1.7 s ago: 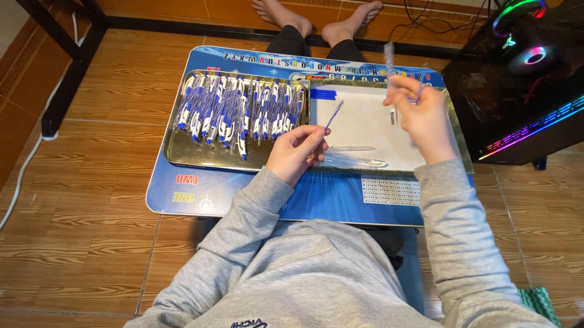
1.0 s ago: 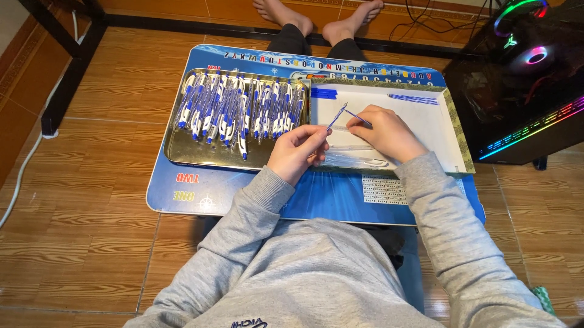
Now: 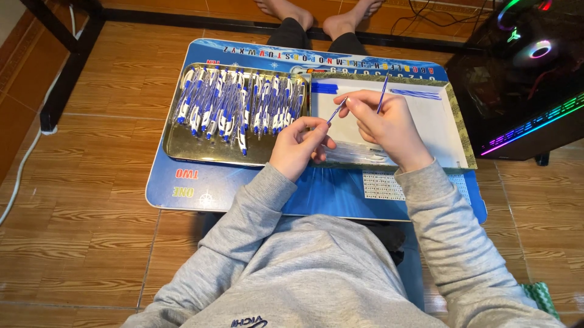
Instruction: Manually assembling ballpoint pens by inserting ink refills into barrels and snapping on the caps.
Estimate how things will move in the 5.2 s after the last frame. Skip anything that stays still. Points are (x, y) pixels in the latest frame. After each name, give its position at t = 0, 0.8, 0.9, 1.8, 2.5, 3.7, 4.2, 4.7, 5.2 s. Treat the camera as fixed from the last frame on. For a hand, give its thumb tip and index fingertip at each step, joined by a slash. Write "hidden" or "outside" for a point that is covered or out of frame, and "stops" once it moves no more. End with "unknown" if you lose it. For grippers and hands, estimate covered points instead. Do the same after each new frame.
blue ink refill: (331, 118) (330, 119) (330, 119) (326, 118) (326, 119) (331, 121) (336, 131) (354, 133) (425, 117)
thin blue ink refill rod: (381, 98) (446, 125) (446, 126) (456, 139) (455, 144) (453, 149) (411, 133) (388, 127) (422, 115)
left hand: (325, 126)/(328, 124) (325, 128)/(328, 127) (324, 126)/(327, 128) (322, 125)/(325, 128) (323, 125)/(326, 128) (325, 127)/(331, 131) (338, 137)/(338, 132) (344, 145)/(346, 137) (339, 164)/(352, 162)
right hand: (348, 102)/(336, 100) (430, 139)/(430, 143) (435, 142)/(434, 148) (454, 156)/(453, 166) (455, 164)/(461, 171) (437, 161)/(455, 167) (381, 132)/(373, 130) (356, 125)/(357, 124) (418, 117)/(417, 114)

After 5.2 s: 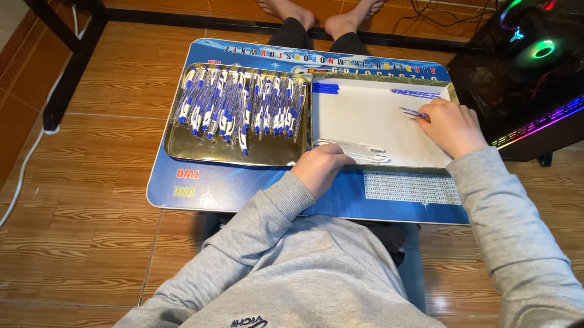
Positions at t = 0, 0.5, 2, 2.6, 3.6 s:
blue ink refill: (427, 117) (424, 113) (420, 108) (416, 95) (416, 95)
thin blue ink refill rod: (423, 115) (432, 135) (422, 105) (433, 94) (467, 135)
right hand: (420, 117)/(419, 114) (428, 136)/(435, 140) (419, 120)/(426, 123) (424, 109)/(432, 112) (455, 156)/(467, 140)

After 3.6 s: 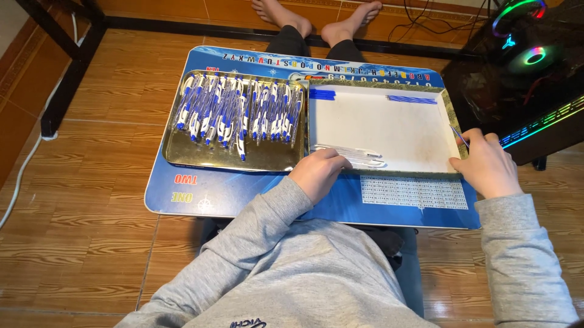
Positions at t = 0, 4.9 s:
left hand: (339, 166)/(347, 167) (250, 86)/(251, 75)

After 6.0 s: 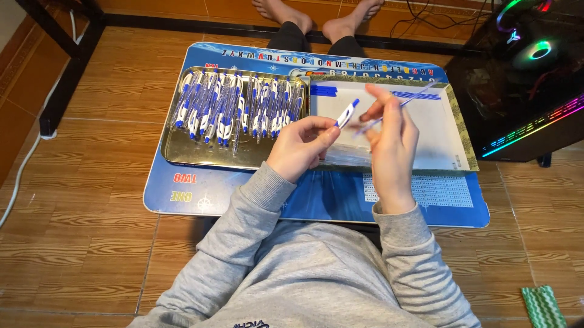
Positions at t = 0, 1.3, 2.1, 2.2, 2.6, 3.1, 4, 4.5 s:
thin blue ink refill rod: (398, 107) (364, 134) (361, 118) (361, 118) (392, 116) (401, 114) (327, 98) (326, 99)
clear pen barrel with white clip: (336, 128) (320, 122) (331, 134) (331, 134) (314, 126) (323, 142) (311, 155) (309, 154)
blue pen click plunger: (355, 103) (298, 90) (335, 115) (335, 115) (331, 100) (355, 117) (318, 106) (323, 98)
left hand: (337, 132)/(336, 128) (321, 115)/(315, 104) (341, 138)/(334, 116) (341, 138)/(336, 118) (329, 130)/(322, 115) (338, 147)/(336, 128) (322, 141)/(328, 129) (321, 140)/(328, 133)
right hand: (389, 100)/(362, 92) (333, 117)/(325, 110) (353, 116)/(335, 123) (353, 116)/(334, 123) (379, 112)/(362, 108) (370, 104)/(359, 102) (326, 110)/(326, 107) (324, 106)/(325, 103)

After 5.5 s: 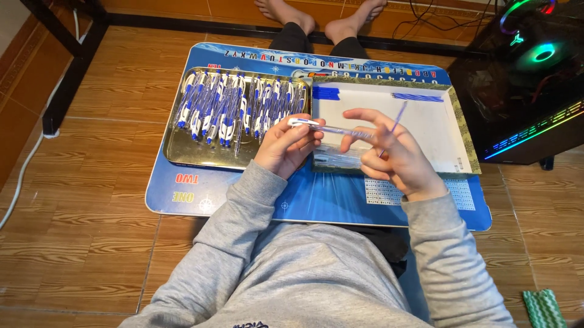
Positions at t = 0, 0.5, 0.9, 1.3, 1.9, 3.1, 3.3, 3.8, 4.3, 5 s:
thin blue ink refill rod: (394, 126) (435, 86) (431, 93) (423, 84) (358, 103) (339, 122) (347, 120) (403, 81) (441, 144) (442, 150)
clear pen barrel with white clip: (332, 128) (400, 70) (403, 86) (398, 96) (359, 106) (347, 136) (347, 140) (343, 137) stops
blue ink refill: hidden (328, 124) (311, 121) (310, 122) (310, 123) (309, 124) (306, 119) (318, 126) (317, 127) (310, 126)
left hand: (307, 128)/(310, 118) (316, 136)/(322, 123) (305, 126)/(315, 119) (304, 126)/(313, 120) (304, 127)/(313, 121) (303, 126)/(313, 117) (303, 124)/(311, 111) (314, 134)/(321, 123) stops
right hand: (371, 127)/(343, 113) (389, 77)/(382, 76) (404, 86)/(394, 81) (401, 92)/(388, 88) (354, 107)/(349, 103) (331, 130)/(328, 124) (332, 120)/(326, 115) (361, 89)/(352, 90) (427, 155)/(427, 160) (437, 166)/(437, 173)

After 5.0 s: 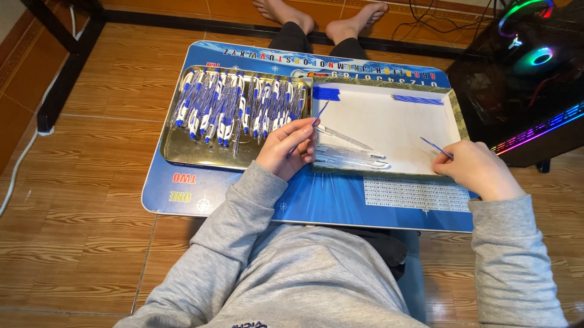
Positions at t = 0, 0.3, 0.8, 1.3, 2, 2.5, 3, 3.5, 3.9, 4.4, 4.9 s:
thin blue ink refill rod: (443, 151) (443, 150) (405, 131) (359, 124) (427, 108) (421, 104) (429, 98) (461, 104) (429, 100) (411, 74) (367, 95)
blue ink refill: (310, 126) (310, 126) (314, 124) (319, 126) (429, 108) (416, 108) (417, 102) (417, 102) hidden hidden hidden
left hand: (310, 130)/(318, 121) (310, 130)/(318, 122) (313, 131)/(314, 130) (317, 135)/(317, 132) (273, 106)/(297, 95) (270, 106)/(298, 97) (276, 109)/(300, 99) (264, 109)/(258, 94) (265, 120)/(257, 110) (262, 121)/(261, 110) (263, 122)/(265, 112)
right hand: (437, 167)/(437, 175) (442, 168)/(440, 177) (383, 138)/(373, 132) (329, 124)/(325, 119) (417, 109)/(415, 106) (413, 109)/(416, 103) (422, 101)/(428, 104) (448, 103)/(428, 108) (423, 93)/(399, 99) (403, 70)/(379, 77) (361, 92)/(353, 115)

